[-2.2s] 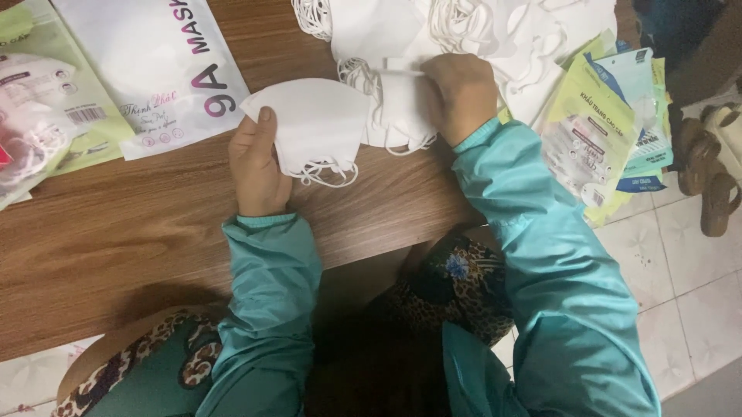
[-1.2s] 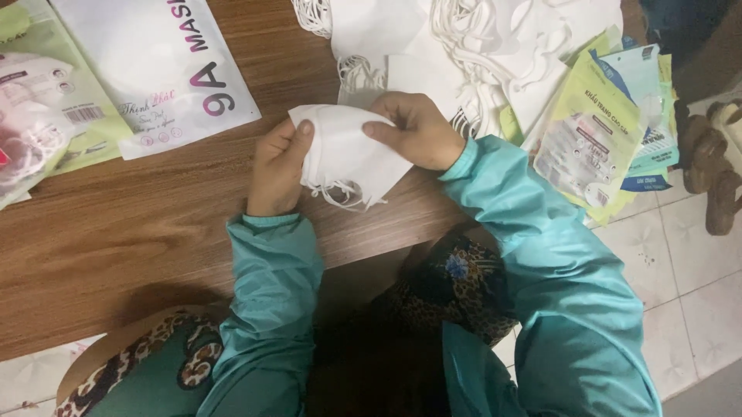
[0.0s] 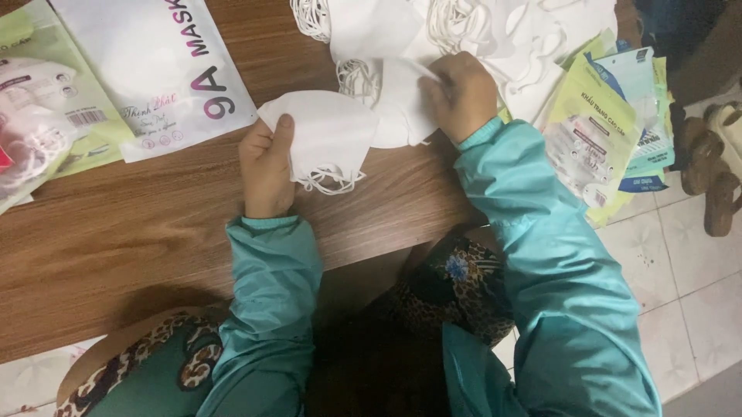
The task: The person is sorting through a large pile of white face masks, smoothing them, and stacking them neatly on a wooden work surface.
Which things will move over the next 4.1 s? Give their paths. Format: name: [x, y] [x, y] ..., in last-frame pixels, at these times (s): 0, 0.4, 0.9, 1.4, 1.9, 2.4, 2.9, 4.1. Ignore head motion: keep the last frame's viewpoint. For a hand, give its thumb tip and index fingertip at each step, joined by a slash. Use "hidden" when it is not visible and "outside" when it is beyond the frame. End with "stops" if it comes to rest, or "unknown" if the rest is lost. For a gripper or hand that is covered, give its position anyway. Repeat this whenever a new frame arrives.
stack of white face masks: [322, 134] [313, 130] [332, 150] [324, 138] [318, 134] [317, 136] [314, 134] [333, 144]
white face mask: [401, 102] [380, 116] [340, 146] hidden hidden hidden hidden hidden
white face mask: hidden hidden [363, 23] [363, 23] [387, 46] [392, 68] [393, 67] [336, 138]
left hand: [286, 117]/[291, 101] [286, 115]/[290, 100] [313, 121]/[318, 115] [292, 118]/[296, 106] [280, 115]/[285, 102] [278, 115]/[285, 106] [277, 117]/[281, 102] [302, 126]/[269, 85]
right hand: [426, 79]/[430, 72] [394, 91]/[392, 85] [343, 115]/[343, 108] [366, 46]/outside [396, 44]/[409, 30] [412, 68]/[427, 43] [425, 59]/[429, 51] [372, 97]/[369, 97]

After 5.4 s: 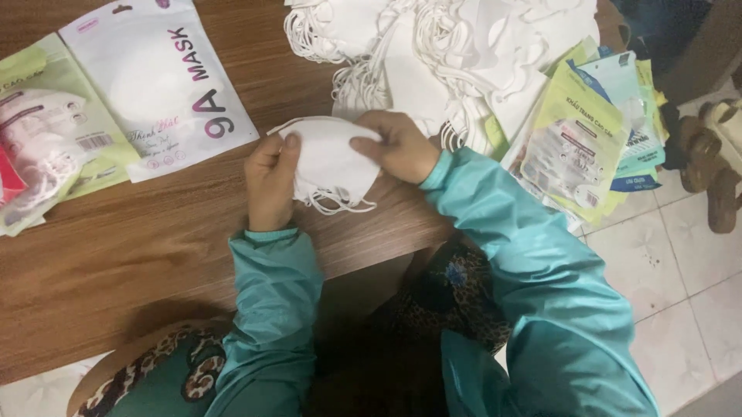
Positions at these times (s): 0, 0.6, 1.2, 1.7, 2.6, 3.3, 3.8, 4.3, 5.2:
stack of white face masks: [330, 160] [311, 156] [332, 166] [329, 168] [333, 170] [329, 178] [343, 184] [292, 166] [253, 170]
white face mask: [412, 79] [412, 79] [394, 100] [385, 113] [366, 116] [375, 171] [353, 181] hidden hidden
left hand: [288, 140]/[300, 138] [266, 136]/[276, 127] [298, 143]/[303, 138] [297, 143]/[302, 140] [303, 146]/[309, 143] [302, 144]/[311, 148] [314, 149]/[319, 146] [254, 142]/[277, 136] [234, 147]/[272, 151]
right hand: [350, 137]/[346, 130] [421, 91]/[422, 90] [403, 119]/[392, 93] [402, 115]/[409, 77] [373, 150]/[365, 149] [370, 142]/[361, 134] [350, 146]/[342, 143] [413, 96]/[412, 81] [379, 124]/[347, 91]

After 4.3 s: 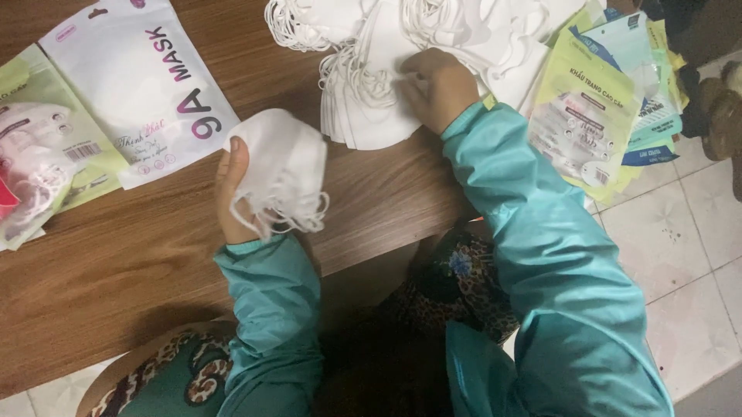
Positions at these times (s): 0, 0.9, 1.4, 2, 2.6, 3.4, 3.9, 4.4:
stack of white face masks: [278, 166] [244, 172] [267, 170] [329, 167] [346, 164] [344, 158] [346, 165] [348, 166]
small bunch of white face masks: hidden hidden [400, 42] [388, 50] [378, 52] stops
left hand: [235, 144]/[263, 135] [220, 150]/[263, 150] [227, 147]/[244, 137] [291, 144]/[297, 140] [312, 143]/[311, 135] [306, 142]/[308, 165] [312, 143]/[320, 145] [314, 143]/[323, 145]
right hand: [403, 82]/[402, 66] [372, 114]/[335, 82] [422, 42]/outside [425, 41]/outside [413, 70]/[429, 26] [420, 73]/[416, 52] [410, 81]/[411, 47] [410, 93]/[410, 44]

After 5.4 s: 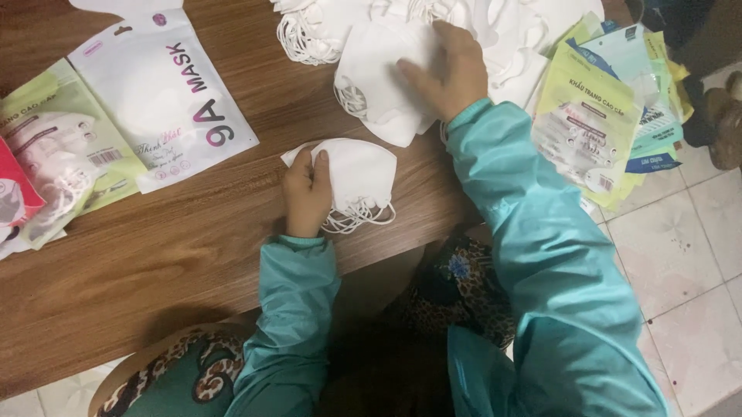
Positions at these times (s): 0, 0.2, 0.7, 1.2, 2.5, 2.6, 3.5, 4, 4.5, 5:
small bunch of white face masks: [380, 70] [380, 70] [374, 93] [379, 55] [378, 99] stops
white face mask: hidden hidden hidden hidden [387, 55] [385, 54] [356, 163] hidden hidden hidden
left hand: [321, 153]/[328, 154] [322, 154]/[330, 152] [321, 155]/[326, 166] [322, 154]/[329, 159] [311, 150]/[322, 153] [309, 149]/[320, 152] [315, 149]/[320, 139] [329, 162]/[328, 140] [330, 162]/[332, 144] [332, 162]/[332, 145]
right hand: [405, 65]/[435, 25] [398, 83]/[433, 11] [423, 76]/[404, 55] [413, 47]/[413, 25] [413, 72]/[420, 53] [409, 72]/[417, 69] [388, 160]/[375, 151] [409, 91]/[423, 49] [409, 91]/[425, 40] [424, 71]/[422, 58]

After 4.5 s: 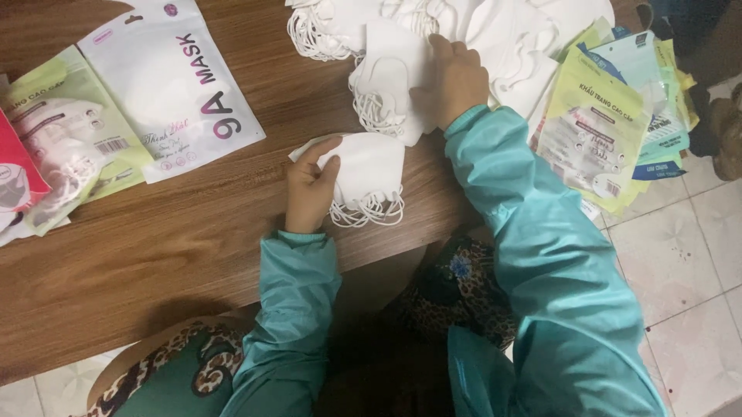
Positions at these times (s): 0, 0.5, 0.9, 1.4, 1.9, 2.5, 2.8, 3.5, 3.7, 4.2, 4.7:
white face mask: [392, 70] [398, 70] [379, 105] [361, 165] hidden hidden hidden hidden hidden hidden hidden
white face mask: hidden hidden hidden [393, 71] [393, 71] [393, 71] [393, 71] [390, 74] [389, 75] [390, 97] [369, 162]
left hand: [336, 157]/[339, 140] [338, 157]/[339, 140] [316, 143]/[337, 141] [326, 144]/[337, 146] [328, 147]/[336, 142] [330, 148]/[336, 141] [331, 148]/[335, 142] [331, 149]/[337, 142] [332, 149]/[337, 143] [327, 148]/[337, 145] [321, 138]/[339, 151]
right hand: [416, 90]/[434, 38] [433, 69]/[431, 56] [411, 85]/[409, 84] [380, 136]/[381, 128] [411, 87]/[429, 44] [419, 81]/[424, 53] [420, 82]/[423, 54] [421, 82]/[423, 61] [421, 78]/[422, 63] [413, 67]/[414, 70] [386, 130]/[384, 132]

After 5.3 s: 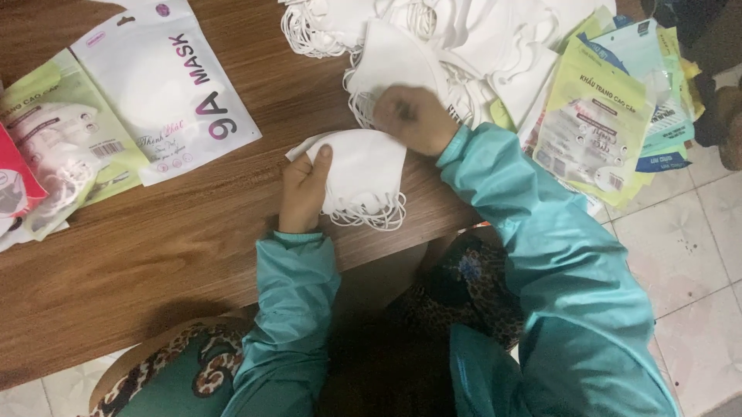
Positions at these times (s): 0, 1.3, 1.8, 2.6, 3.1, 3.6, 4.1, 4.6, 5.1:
stack of white face masks: [358, 173] [350, 175] [336, 171] [349, 163] stops
white face mask: [397, 58] [363, 124] [382, 120] [352, 154] hidden hidden hidden hidden hidden
white face mask: hidden [393, 51] [393, 51] [393, 51] [388, 72] [390, 57] [354, 147] [349, 158] [350, 159]
left hand: [327, 145]/[339, 152] [296, 141]/[312, 135] [296, 141]/[311, 135] [304, 139]/[320, 139] [308, 144]/[318, 134] [305, 144]/[315, 134] [297, 138]/[317, 137] [306, 137]/[321, 136] [309, 145]/[317, 132]
right hand: [379, 108]/[376, 115] [384, 119]/[384, 106] [399, 108]/[391, 91] [367, 118]/[368, 113] [413, 86]/[423, 48] [416, 51]/[422, 54] [373, 129]/[374, 123] [359, 143]/[361, 138] [407, 92]/[424, 52]

